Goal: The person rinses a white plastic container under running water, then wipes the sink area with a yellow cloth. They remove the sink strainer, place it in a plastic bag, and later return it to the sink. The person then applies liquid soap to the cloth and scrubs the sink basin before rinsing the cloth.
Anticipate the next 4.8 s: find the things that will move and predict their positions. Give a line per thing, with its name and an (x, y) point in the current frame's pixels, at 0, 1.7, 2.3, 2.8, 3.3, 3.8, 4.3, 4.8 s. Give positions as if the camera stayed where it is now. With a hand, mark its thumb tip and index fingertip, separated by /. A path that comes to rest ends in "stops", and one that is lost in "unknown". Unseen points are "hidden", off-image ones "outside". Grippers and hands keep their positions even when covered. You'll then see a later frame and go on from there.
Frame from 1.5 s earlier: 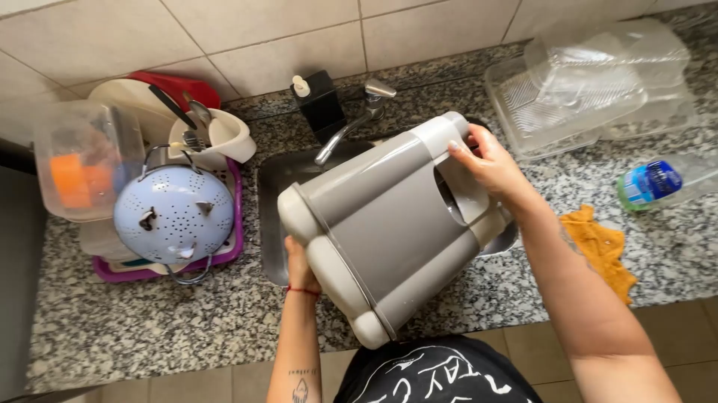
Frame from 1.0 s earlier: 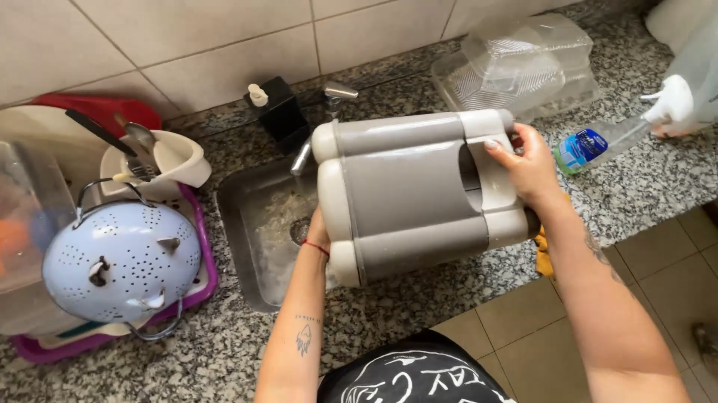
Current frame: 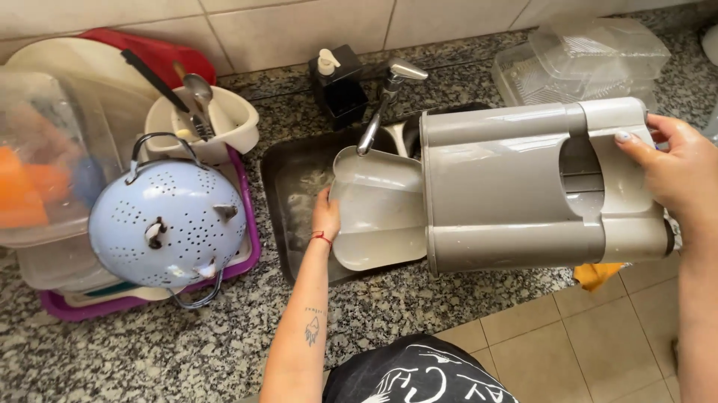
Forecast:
gray and white plastic pedal bin: (510, 193) (523, 202) (476, 198) (461, 193) (508, 177) (534, 161) (495, 177) (438, 186)
left hand: (335, 198)/(334, 185) (353, 210)/(345, 197) (299, 213)/(298, 205) (279, 241)/(263, 202) (313, 240)/(303, 211) (358, 242)/(355, 218) (322, 237)/(300, 201) (290, 258)/(272, 214)
right hand: (622, 136)/(635, 118) (652, 183)/(651, 171) (581, 180)/(581, 169) (539, 150)/(535, 155) (593, 120)/(592, 122) (659, 85)/(667, 63) (599, 134)/(595, 125) (521, 147)/(516, 144)

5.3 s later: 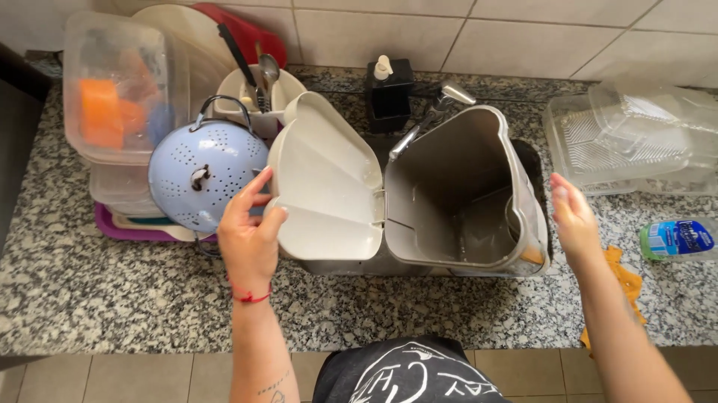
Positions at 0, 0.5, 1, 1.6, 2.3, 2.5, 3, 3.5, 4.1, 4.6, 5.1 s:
gray and white plastic pedal bin: (443, 190) (445, 193) (528, 223) (532, 194) (532, 199) (548, 216) (583, 245) (606, 262) (615, 307) (539, 250) (517, 217)
left hand: (277, 211)/(268, 172) (275, 230)/(263, 182) (302, 287)/(312, 233) (330, 229)/(344, 211) (330, 225)/(347, 208) (343, 210)/(354, 194) (360, 234)/(374, 194) (558, 79)/outside (467, 235)/(489, 244) (421, 222)/(432, 238) (403, 207)/(422, 234)
right hand: (557, 187)/(554, 176) (541, 259)/(533, 262) (583, 173)/(569, 163) (485, 123)/(477, 122) (495, 130)/(488, 131) (521, 150)/(514, 152) (637, 213)/(617, 202) outside (683, 219)/(655, 202) (547, 166)/(532, 158) (440, 194)/(464, 172)

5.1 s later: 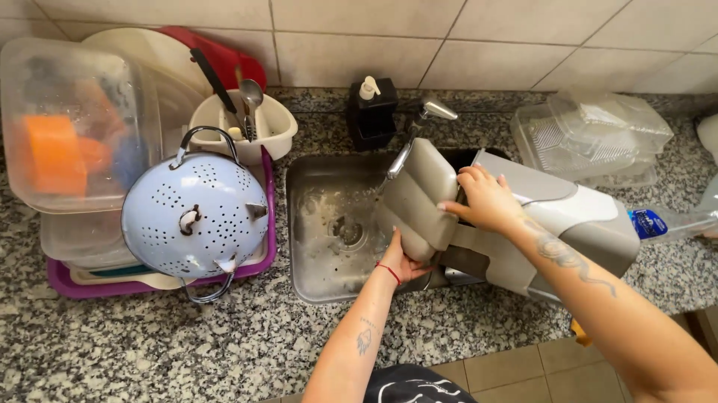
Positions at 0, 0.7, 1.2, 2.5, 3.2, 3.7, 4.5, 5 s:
gray and white plastic pedal bin: (510, 222) (489, 200) (496, 196) (488, 184) (489, 188) (490, 184) (458, 185) (459, 184)
left hand: (397, 221)/(415, 244) (396, 202)/(390, 183) (413, 175)/(421, 174) (396, 200)/(379, 178) (378, 183)/(369, 171) (404, 210)/(394, 186) (328, 165)/(328, 182) (326, 162)/(328, 185)
right hand: (439, 206)/(458, 182) (412, 196)/(419, 198) (414, 196)/(420, 192) (397, 190)/(399, 189) (403, 177)/(402, 177) (403, 177)/(409, 172) (380, 189)/(396, 168) (386, 183)/(400, 163)

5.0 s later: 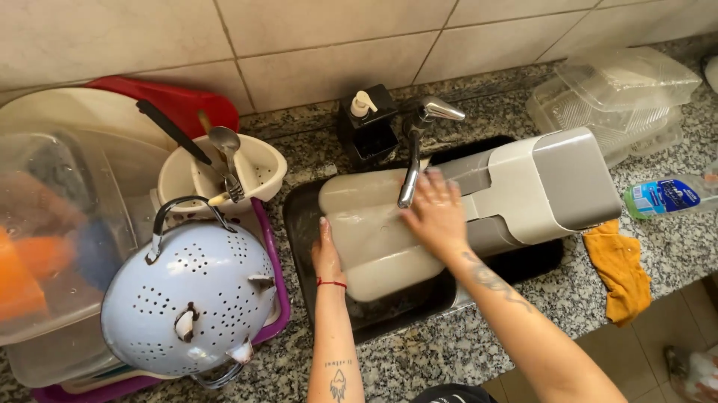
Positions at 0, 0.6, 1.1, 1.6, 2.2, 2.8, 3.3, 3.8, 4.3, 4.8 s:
gray and white plastic pedal bin: (482, 204) (481, 202) (479, 201) (478, 201) (476, 198) (481, 200) (481, 199) (480, 210) (482, 213) (492, 228)
left hand: (330, 209)/(334, 225) (320, 214)/(328, 229) (321, 211)/(329, 222) (321, 215)/(329, 226) (318, 220)/(326, 223) (320, 221)/(327, 222) (320, 219)/(328, 222) (328, 224)/(332, 227) (323, 239)/(334, 234) (343, 250)/(342, 249)
right hand: (398, 210)/(408, 183) (365, 219)/(361, 189) (342, 243)/(341, 209) (450, 268)/(437, 247) (371, 208)/(366, 177) (360, 277)/(352, 249) (404, 205)/(426, 177) (456, 142)/(466, 109) (451, 135)/(454, 105) (439, 188)/(421, 176)

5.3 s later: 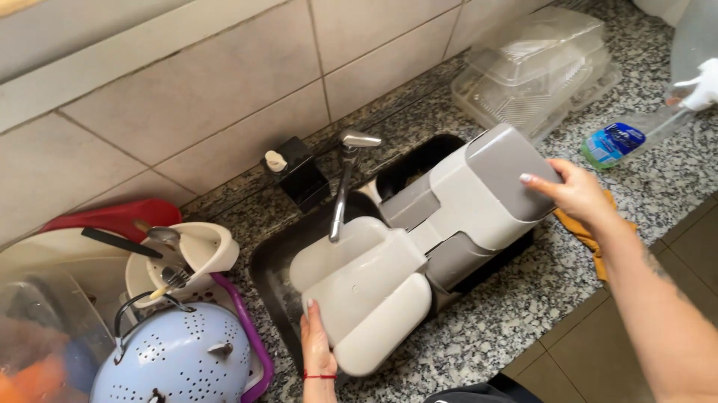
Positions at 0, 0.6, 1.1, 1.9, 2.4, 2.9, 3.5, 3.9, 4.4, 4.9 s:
gray and white plastic pedal bin: (435, 233) (474, 238) (471, 168) (544, 208) (549, 202) (527, 199) outside (632, 192) stops
yellow-orange cloth: (586, 233) (586, 233) (586, 233) (586, 233) (586, 233) (596, 249) (715, 285) (633, 338) (569, 336) (462, 296)
left hand: (310, 301)/(312, 302) (325, 343)/(347, 320) (338, 326)/(363, 295) (604, 223)/(496, 168) (604, 132)/(543, 142) (501, 154)/(469, 167) (608, 197)/(554, 218) (343, 294)/(340, 282) (337, 280)/(341, 278) (345, 297)/(337, 288)
right hand: (526, 178)/(531, 168) (619, 162)/(637, 120) unknown

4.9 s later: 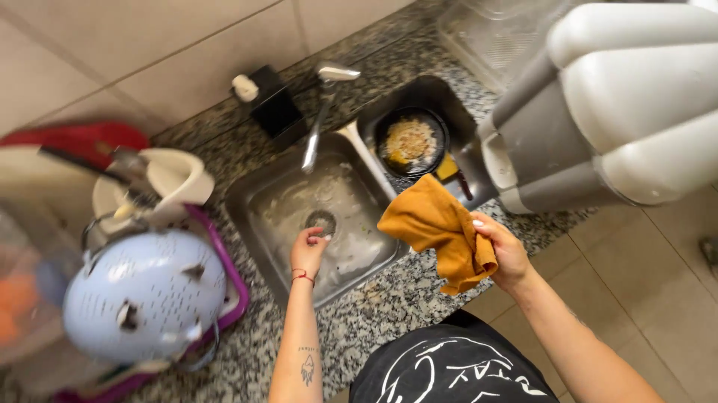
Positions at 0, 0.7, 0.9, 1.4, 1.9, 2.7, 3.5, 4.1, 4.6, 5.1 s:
yellow-orange cloth: (440, 232) (394, 327) (322, 377) (507, 264) (361, 397) outside (219, 356) (197, 269) (242, 352) (450, 273)
left hand: (328, 238)/(320, 229) (318, 284)/(315, 268) (319, 297)/(319, 282) (348, 299)/(349, 286) (373, 313)/(366, 303) outside outside outside outside/(180, 390) (206, 397)/(203, 387)
right hand: (476, 224)/(462, 214) (404, 369)/(377, 366) outside (450, 263)/(439, 239) (371, 388)/(366, 379) outside (243, 305)/(234, 280) (213, 235)/(203, 214) (298, 315)/(255, 313) (456, 268)/(433, 248)

